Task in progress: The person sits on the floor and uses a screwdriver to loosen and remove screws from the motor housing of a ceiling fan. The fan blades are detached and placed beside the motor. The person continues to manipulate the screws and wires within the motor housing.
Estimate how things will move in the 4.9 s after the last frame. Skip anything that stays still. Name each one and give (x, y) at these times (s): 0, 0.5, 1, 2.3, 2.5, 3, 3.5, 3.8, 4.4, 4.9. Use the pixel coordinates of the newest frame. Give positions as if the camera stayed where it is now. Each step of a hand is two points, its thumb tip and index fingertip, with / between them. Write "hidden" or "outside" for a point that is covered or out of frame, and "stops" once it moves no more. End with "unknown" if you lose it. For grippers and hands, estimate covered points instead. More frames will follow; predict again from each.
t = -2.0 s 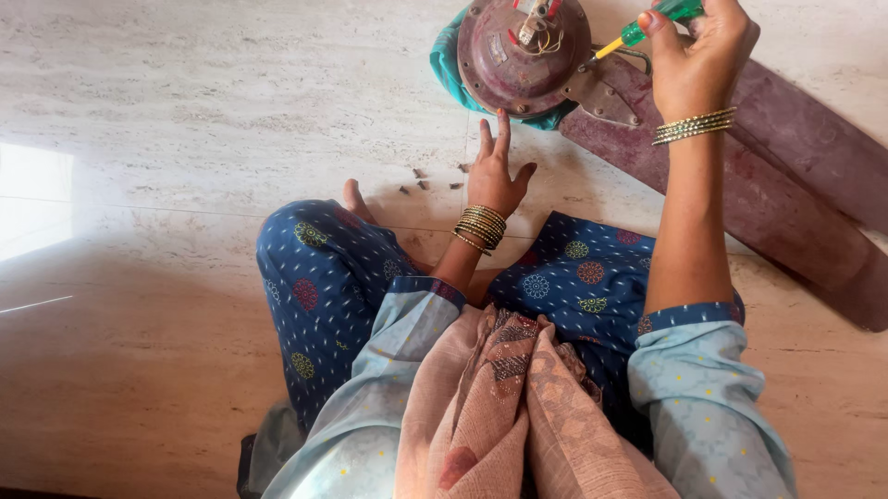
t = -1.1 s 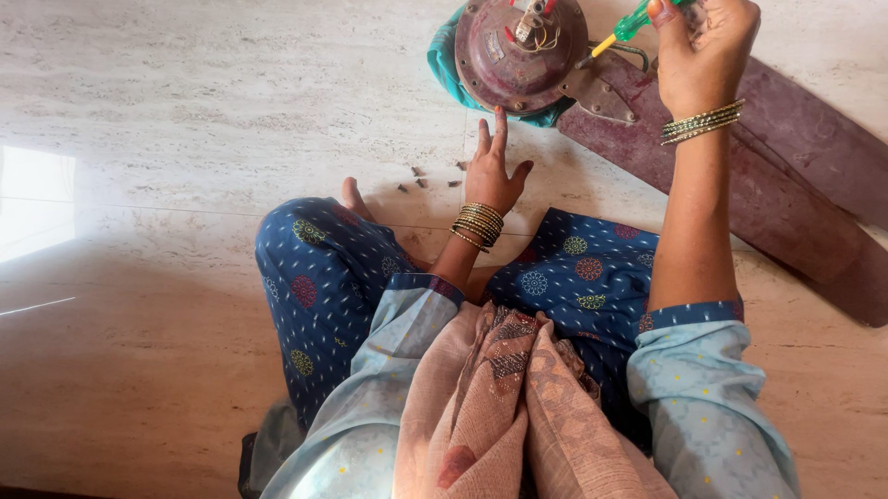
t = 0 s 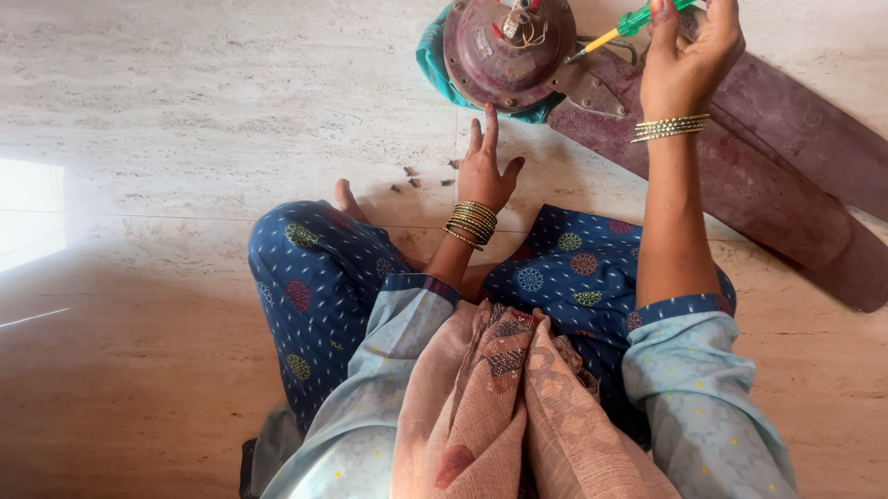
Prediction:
green-handled screwdriver: (631, 25) (643, 25) (638, 24) (610, 22) (612, 25) (643, 27) (645, 37) (621, 27) (608, 7) outside
left hand: (523, 162)/(485, 102) (521, 163)/(485, 104) (518, 165)/(485, 104) (518, 165)/(484, 105) (517, 165)/(485, 103) (515, 165)/(482, 104) (516, 165)/(480, 106) (517, 167)/(484, 106) (598, 37)/outside (611, 10)/outside
right hand: outside (678, 14)/outside (664, 16)/outside (626, 6)/outside (630, 8)/outside (681, 15)/outside (675, 16)/outside (630, 5)/outside outside outside

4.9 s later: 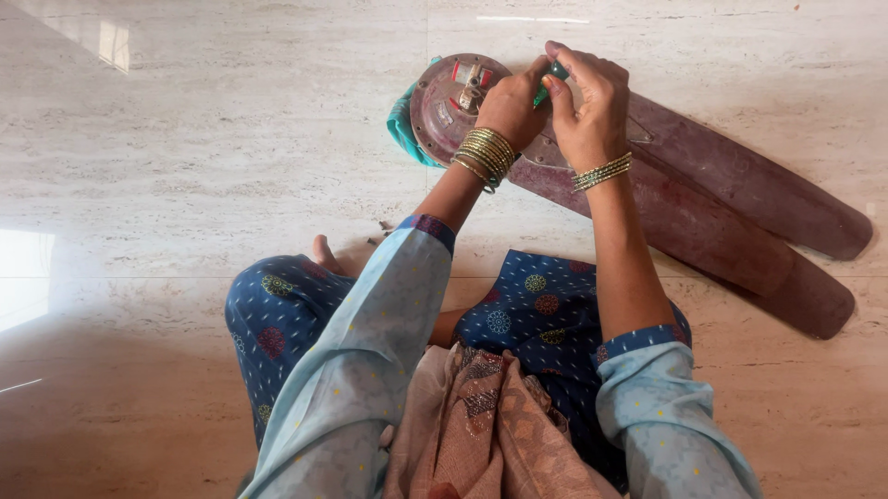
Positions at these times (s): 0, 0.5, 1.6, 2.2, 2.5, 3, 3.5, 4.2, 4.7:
green-handled screwdriver: (547, 86) (555, 84) (524, 67) (416, 194) (421, 197) (438, 190) (584, 87) (562, 89) (561, 89)
left hand: (552, 93)/(548, 65) (558, 92)/(548, 76) (534, 80)/(522, 62) (410, 178)/(412, 179) (416, 179)/(419, 181) (452, 187)/(441, 186) (487, 199)/(470, 144) (490, 170)/(496, 138) (491, 168)/(495, 140)
right hand: (546, 75)/(548, 44) (552, 80)/(565, 58) (572, 69)/(579, 47) (514, 119)/(509, 115) (516, 118)/(508, 112) (441, 164)/(436, 140) (608, 58)/(625, 37) (581, 64)/(593, 45) (581, 61)/(590, 50)

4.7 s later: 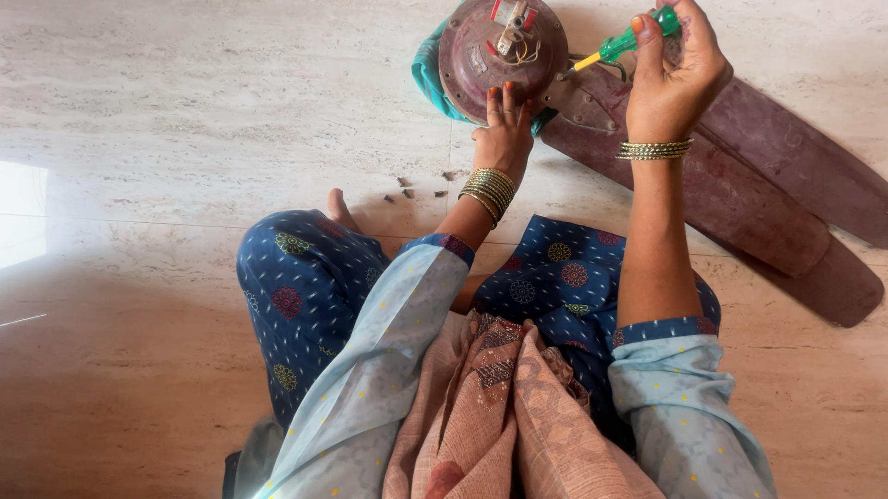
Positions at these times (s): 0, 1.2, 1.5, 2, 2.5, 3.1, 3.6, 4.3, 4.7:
right hand: (645, 14)/(657, 1) (629, 19)/outside (630, 19)/outside (632, 20)/outside (619, 24)/(644, 0) (628, 17)/outside (626, 27)/outside stops

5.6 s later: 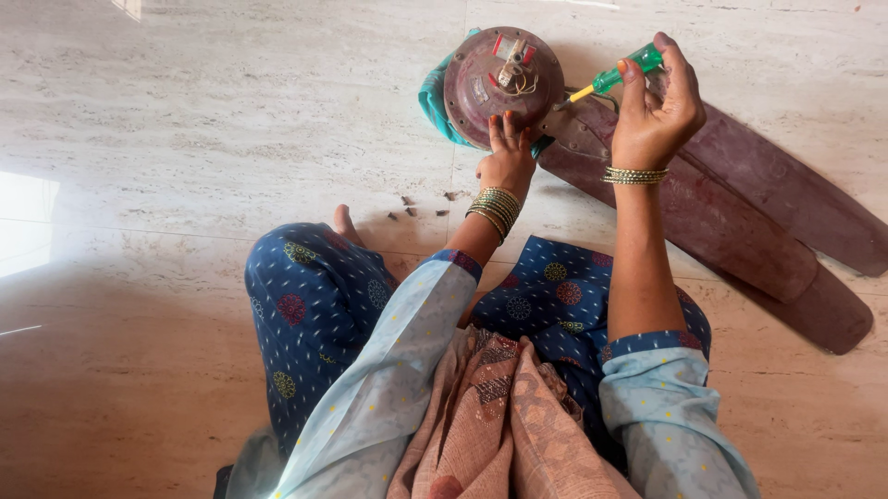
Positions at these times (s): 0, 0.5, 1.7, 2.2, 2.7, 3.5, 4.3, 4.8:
green-handled screwdriver: (608, 80) (590, 84) (596, 73) (599, 78) (602, 73) (605, 73) (609, 76) (614, 70)
right hand: (632, 61)/(660, 35) (600, 59)/(623, 38) (620, 56)/(631, 25) (604, 55)/(642, 21) (622, 51)/(642, 30) (630, 54)/(649, 28) (625, 51)/(649, 33) (640, 48)/(664, 19)

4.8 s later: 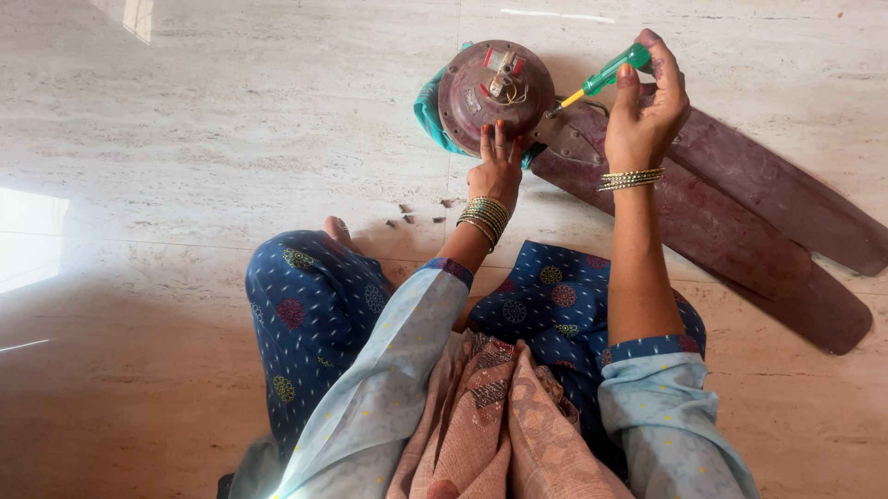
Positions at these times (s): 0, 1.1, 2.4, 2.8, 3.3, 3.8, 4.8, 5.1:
green-handled screwdriver: (599, 82) (598, 85) (619, 103) (482, 154) (387, 184) (400, 185) (377, 168) (365, 170)
small dark screw: (548, 115) (549, 114) (549, 107) (548, 109) (546, 112) (541, 116) (481, 147) (432, 214)
left hand: (503, 167)/(516, 135) (502, 168)/(519, 135) (501, 182)/(515, 139) (455, 135)/(483, 129) (379, 166)/(396, 162) (403, 173)/(411, 169) (385, 161)/(387, 156) (369, 159)/(373, 154)
right hand: (624, 61)/(645, 33) (613, 67)/(638, 44) (651, 75)/(664, 56) (510, 149)/(514, 140) (545, 118)/(557, 108) (543, 122)/(539, 111) (479, 153)/(478, 146) (428, 218)/(425, 212)

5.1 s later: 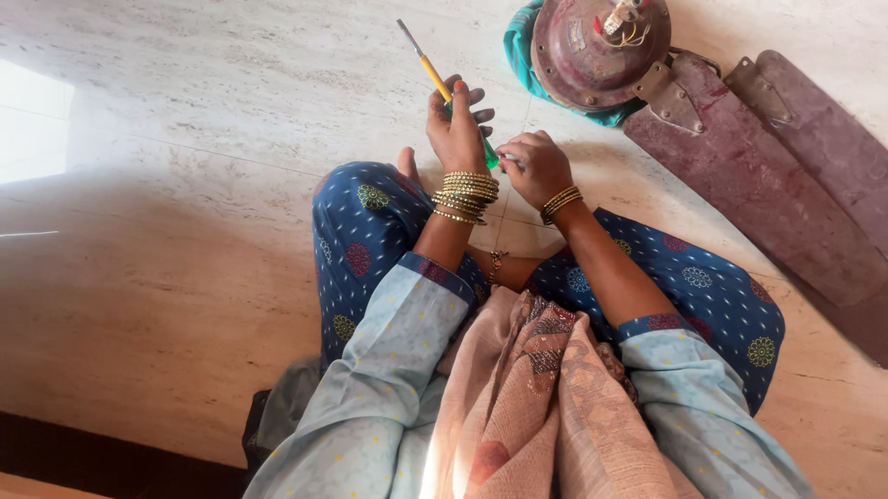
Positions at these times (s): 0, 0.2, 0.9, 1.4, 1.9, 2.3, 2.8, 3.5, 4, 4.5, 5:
green-handled screwdriver: (450, 97) (433, 88) (566, 137) (844, 103) outside (803, 119) (835, 153) (823, 156) (804, 126) (620, 160) (558, 167)
maroon fan blade: (759, 195) (759, 195) (759, 195) (759, 195) (759, 195) (771, 186) (828, 261) (830, 255) (807, 258) stops
left hand: (459, 84)/(459, 79) (441, 67)/(439, 61) (570, 127)/(584, 123) (630, 246)/(612, 255) (620, 173)/(612, 170) (639, 135)/(637, 134) (695, 188)/(698, 183) (689, 192)/(691, 202) (570, 184)/(583, 187) (495, 190)/(512, 196) (559, 130)/(552, 120)
right hand: (504, 162)/(502, 155) (564, 128)/(566, 116) (571, 192)/(579, 152) (847, 139)/(848, 127) outside (775, 116)/(798, 124) (801, 165)/(814, 157) (794, 169)/(806, 163) (788, 102)/(781, 135) (662, 163)/(652, 169) (558, 190)/(569, 159)

